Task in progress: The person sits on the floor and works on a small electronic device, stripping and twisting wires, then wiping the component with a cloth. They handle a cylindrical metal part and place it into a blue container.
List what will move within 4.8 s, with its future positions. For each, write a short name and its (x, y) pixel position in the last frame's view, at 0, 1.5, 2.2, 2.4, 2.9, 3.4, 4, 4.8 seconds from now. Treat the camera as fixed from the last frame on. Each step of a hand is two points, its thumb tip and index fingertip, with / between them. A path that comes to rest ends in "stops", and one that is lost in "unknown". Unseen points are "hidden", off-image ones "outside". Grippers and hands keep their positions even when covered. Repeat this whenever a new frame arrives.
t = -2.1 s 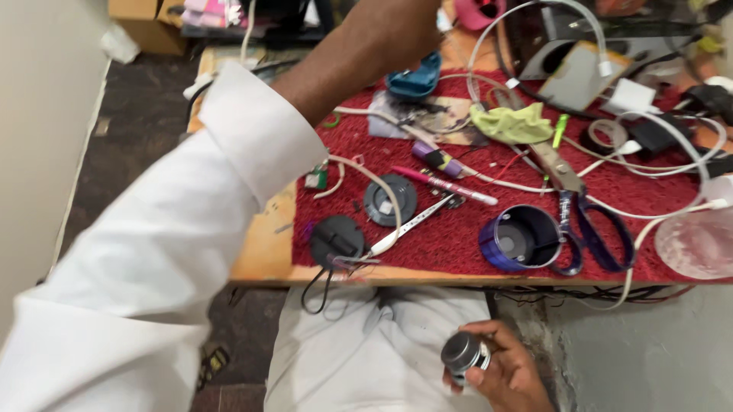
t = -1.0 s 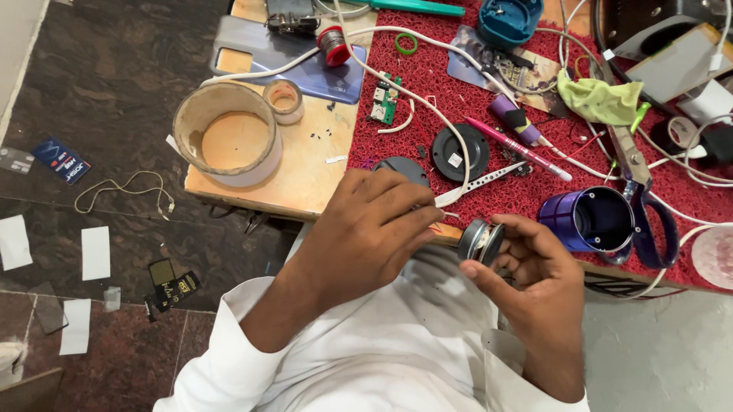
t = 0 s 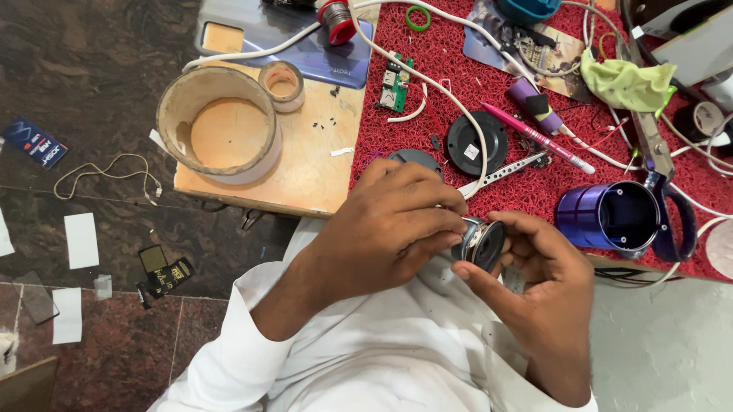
small round metal speaker driver: (480, 244) (499, 244) (513, 248) (505, 236) (503, 208) (502, 197) (515, 198) (515, 195)
black round base with wires and loop strap: (415, 164) (407, 168) (410, 195) (408, 194) (407, 193) (407, 187) (399, 176) (399, 176)
left hand: (455, 244)/(456, 230) (451, 236)/(461, 211) (431, 235)/(448, 173) (427, 229)/(441, 161) (430, 226)/(442, 157) (441, 233)/(459, 160) (470, 225)/(464, 188) (476, 260)/(476, 235)
right hand: (460, 269)/(492, 218) (487, 277)/(516, 218) (494, 279)/(528, 227) (483, 264)/(522, 215) (478, 231)/(523, 188) (478, 229)/(520, 174) (485, 216)/(536, 190) (497, 219)/(547, 185)

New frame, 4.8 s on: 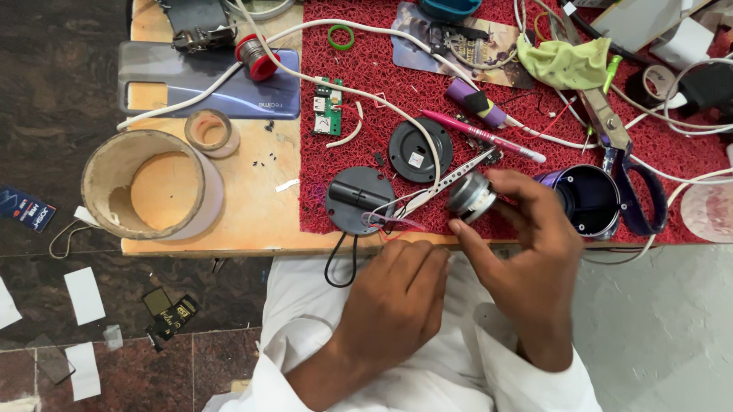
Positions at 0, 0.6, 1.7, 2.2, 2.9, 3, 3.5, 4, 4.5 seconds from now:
small round metal speaker driver: (472, 197) (600, 203) (497, 140) (621, 211) (589, 211) (593, 211) (569, 211) (569, 207) (594, 203)
blue metallic cylindrical housing: (582, 201) (582, 201) (582, 201) (582, 201) (582, 201) (582, 201) (582, 201) (568, 180) (583, 181)
perforated metal tweezers: (447, 182) (447, 182) (492, 174) (489, 196) stops
left hand: (445, 270)/(439, 245) (474, 207)/(467, 165) (486, 189)/(461, 102) (586, 270)/(577, 155) (580, 248)/(574, 175) (579, 248)/(576, 177) (571, 246)/(571, 173) (561, 235)/(568, 166) (587, 232)/(579, 155)
right hand: (459, 224)/(500, 182) (606, 247)/(598, 166) (520, 172)/(509, 115) (637, 242)/(618, 170) (596, 252)/(600, 172) (592, 257)/(614, 167) (557, 261)/(641, 198) (536, 227)/(598, 159) (547, 218)/(606, 151)

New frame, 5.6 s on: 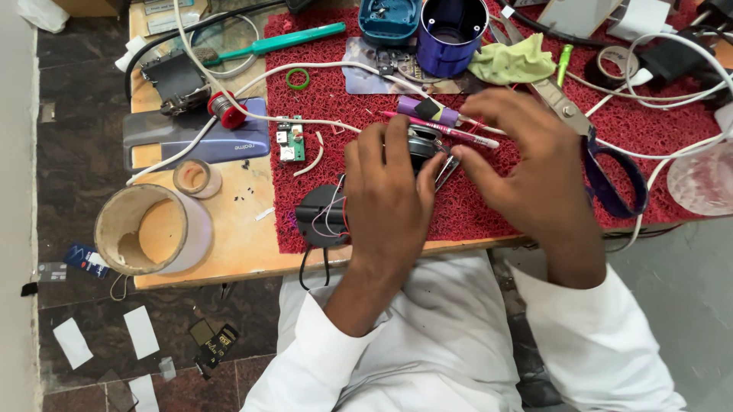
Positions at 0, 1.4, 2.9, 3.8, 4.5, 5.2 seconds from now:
small round metal speaker driver: (421, 143) (385, 135) (374, 138) (374, 138) (406, 142) (461, 198)
black round base with wires and loop strap: (324, 215) (324, 215) (338, 226) (332, 245) (347, 201) hidden
left hand: (438, 157)/(397, 117) (444, 317)/(435, 271) (322, 213)/(333, 200) (331, 261)/(346, 266) (343, 167)/(351, 147) (423, 205)/(419, 186)
right hand: (458, 154)/(469, 109) (395, 159)/(379, 91) (362, 226)/(363, 216) (401, 156)/(398, 89) (403, 164)/(416, 116) (450, 216)/(482, 178)

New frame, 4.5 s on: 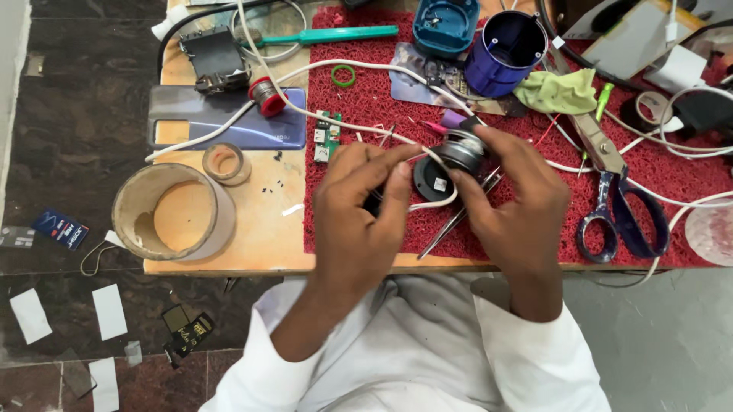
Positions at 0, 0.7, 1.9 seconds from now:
small round metal speaker driver: (462, 151) (501, 211) (560, 201)
black round base with wires and loop strap: (373, 201) hidden (409, 218)
left hand: (405, 172)/(416, 152) (472, 216)/(474, 198) (469, 224)/(468, 209)
right hand: (454, 173)/(479, 127) (487, 228)/(527, 194) (551, 218)/(584, 176)

